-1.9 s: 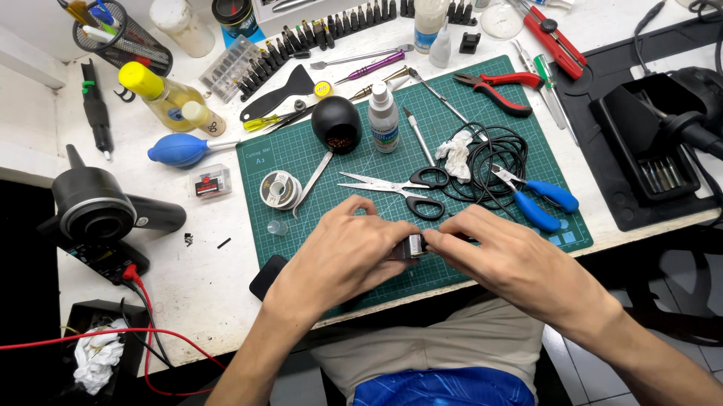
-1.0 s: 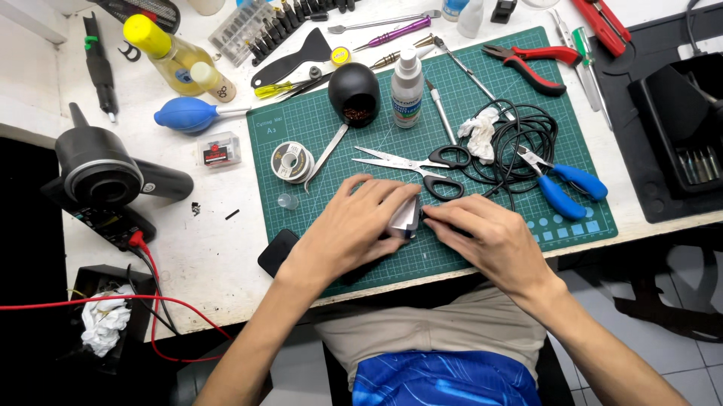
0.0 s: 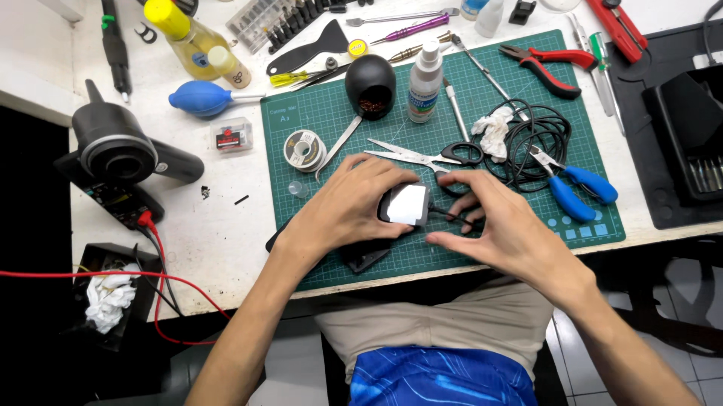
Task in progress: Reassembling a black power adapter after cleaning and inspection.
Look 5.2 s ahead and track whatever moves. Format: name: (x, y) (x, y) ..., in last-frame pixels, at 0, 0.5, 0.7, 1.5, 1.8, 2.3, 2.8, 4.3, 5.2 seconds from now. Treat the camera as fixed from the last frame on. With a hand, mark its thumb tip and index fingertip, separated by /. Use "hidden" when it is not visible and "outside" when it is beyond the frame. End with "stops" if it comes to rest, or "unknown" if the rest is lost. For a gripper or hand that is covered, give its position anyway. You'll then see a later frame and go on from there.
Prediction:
power adapter circuit module with silver shield: (406, 205) (405, 207) (408, 209) (408, 227) (380, 237) (371, 237) (374, 241) (393, 240) (396, 239)
open black adapter casing half: (365, 254) (365, 254) (357, 243) (368, 240) (353, 244) (352, 245) (369, 245) (389, 235) (401, 234)
left hand: (408, 231)/(416, 181) (385, 246)/(379, 165) (368, 264)/(342, 209) (378, 268)/(328, 186) (342, 249)/(348, 210) (339, 241)/(349, 209) (373, 275)/(370, 207) (393, 266)/(386, 218) (401, 270)/(391, 217)
right hand: (438, 235)/(437, 188) (416, 237)/(413, 188) (420, 238)/(416, 186) (418, 253)/(410, 199) (393, 261)/(377, 211) (386, 262)/(371, 212) (389, 262)/(374, 212) (429, 242)/(424, 228) (432, 242)/(426, 227)

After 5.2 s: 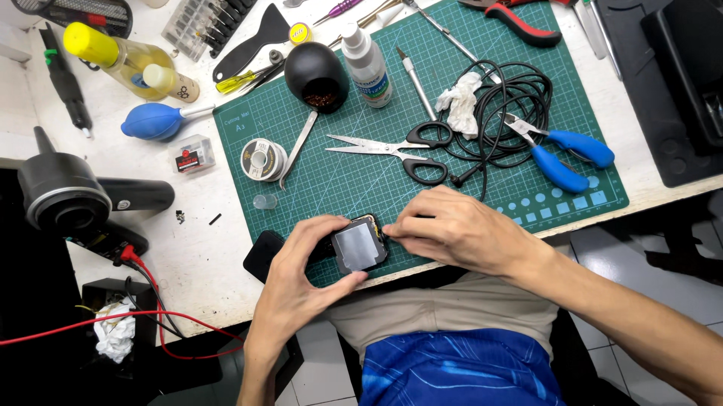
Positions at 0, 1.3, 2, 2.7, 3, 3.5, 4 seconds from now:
power adapter circuit module with silver shield: (357, 246) (362, 248) (361, 246) (356, 244) (355, 250) (369, 264) (366, 271)
coiled black power cable: (507, 115) (506, 117) (507, 114) (512, 116) (511, 117) (498, 112) (487, 111)
left hand: (367, 278)/(347, 224) (385, 267)/(360, 206) (379, 268)/(367, 210) (368, 272)/(350, 212) (368, 272)/(349, 215) (392, 275)/(372, 237) (399, 286)/(379, 242)
right hand: (399, 242)/(389, 228) (392, 244)/(385, 232) (392, 232)/(388, 235) (390, 233)/(388, 238) (390, 244)/(383, 240) (408, 263)/(397, 248) (409, 277)/(395, 253)

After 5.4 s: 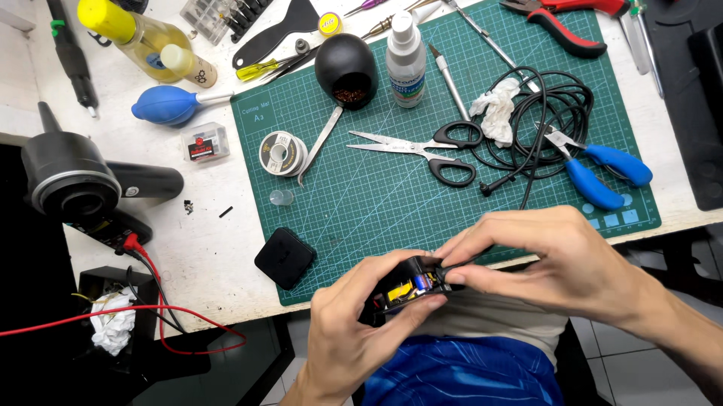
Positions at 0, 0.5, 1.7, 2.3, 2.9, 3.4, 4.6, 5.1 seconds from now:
power adapter circuit module with silver shield: (408, 290) (414, 288) (419, 298) (427, 319) (431, 335) (434, 337) (429, 327) (433, 325)
open black adapter casing half: (403, 272) (404, 266) (406, 271) (422, 299) (428, 317) (430, 319) (419, 304) (421, 298)
left hand: (441, 301)/(419, 256) (442, 308)/(424, 254) (438, 306)/(425, 260) (454, 337)/(438, 283) (461, 342)/(447, 291) (467, 348)/(449, 295) (456, 350)/(441, 294) (458, 341)/(443, 290)
right hand: (458, 286)/(446, 265) (457, 282)/(449, 277) (460, 285)/(452, 280) (483, 321)/(467, 301) (493, 337)/(472, 308) (496, 345)/(475, 314) (487, 333)/(459, 304) (471, 319)/(467, 302)

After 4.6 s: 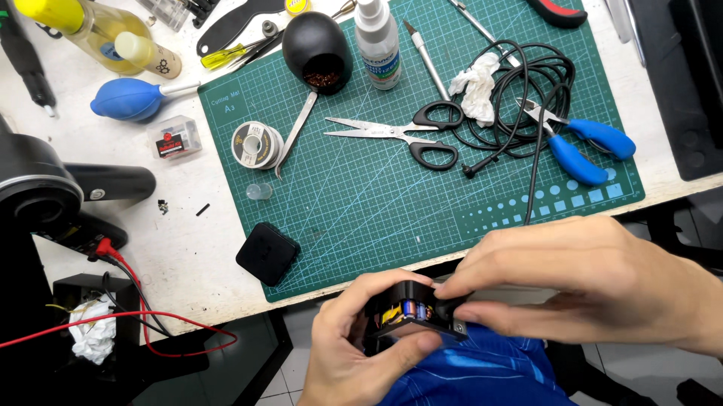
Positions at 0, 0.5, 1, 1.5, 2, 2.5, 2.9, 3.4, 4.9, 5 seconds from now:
power adapter circuit module with silver shield: (413, 318) (418, 316) (421, 322) (441, 330) (444, 339) (444, 361) (447, 347) (451, 344) (424, 277) (421, 279)
open black adapter casing half: (403, 294) (405, 288) (411, 299) (421, 290) (430, 311) (434, 337) (433, 315) (425, 303) (395, 261) (391, 262)
coiled black power cable: (528, 99) (531, 100) (528, 102) (532, 99) (524, 99) (523, 96) (526, 97) (531, 104) (508, 98) (508, 98)
left hand: (442, 340)/(425, 282) (444, 331)/(428, 279) (452, 330)/(434, 283) (444, 334)/(435, 281) (464, 352)/(442, 291) (479, 371)/(450, 311) (452, 359)/(442, 299) (393, 300)/(451, 296) (372, 307)/(389, 221) (364, 302)/(388, 218)
right hand: (472, 322)/(442, 293) (455, 308)/(450, 290) (464, 305)/(460, 293) (460, 307)/(460, 293) (473, 320)/(471, 308) (481, 339)/(478, 328) (472, 329)/(473, 313) (464, 319)/(463, 309) (424, 310)/(440, 248) (425, 313)/(440, 245)

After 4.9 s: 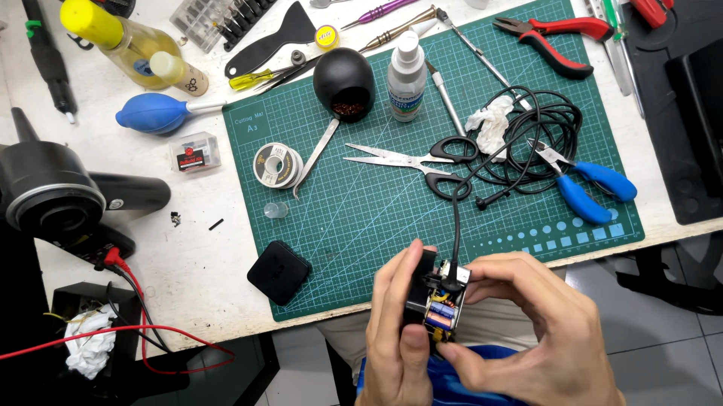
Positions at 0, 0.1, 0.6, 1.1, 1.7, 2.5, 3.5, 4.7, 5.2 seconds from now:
power adapter circuit module with silver shield: (445, 304) (441, 306) (446, 297) (442, 279) (436, 320) (475, 360) (459, 372) (463, 341) (461, 332)
open black adapter casing half: (419, 288) (415, 288) (388, 256) (383, 241) stops
coiled black power cable: (532, 140) (532, 140) (532, 140) (532, 140) (532, 140) (515, 153) (539, 155) (559, 163) (557, 159)
left hand: (410, 334)/(417, 249) (402, 328)/(415, 245) (365, 244)/(379, 236) (394, 296)/(407, 247) (399, 326)/(432, 291) (433, 350)/(461, 309) outside/(480, 355) (494, 354)/(467, 310) (491, 349)/(463, 306)
right hand: (444, 338)/(462, 277) (444, 340)/(462, 274) (434, 331)/(473, 263) (423, 313)/(478, 264) (490, 307)/(478, 273) (485, 313)/(483, 319) (574, 393)/(494, 359) (493, 346)/(472, 325) (493, 340)/(493, 331)

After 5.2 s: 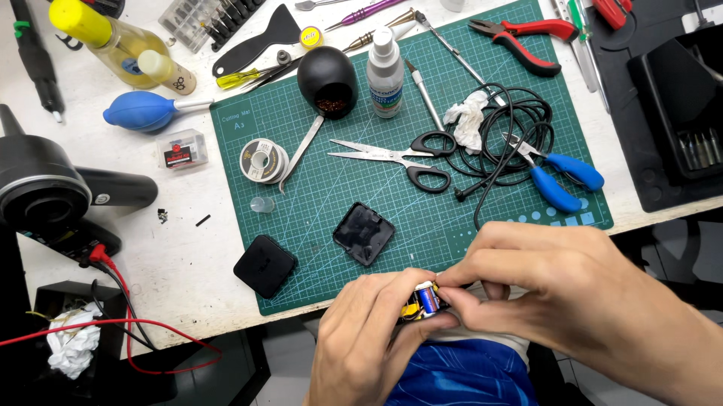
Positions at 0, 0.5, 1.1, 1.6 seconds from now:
left hand: (451, 317)/(425, 277) (445, 312)/(424, 274) (450, 332)/(428, 282) (454, 322)/(430, 275)
right hand: (453, 307)/(453, 300) (456, 301)/(460, 289) (475, 318)/(455, 292) (484, 329)/(449, 298)

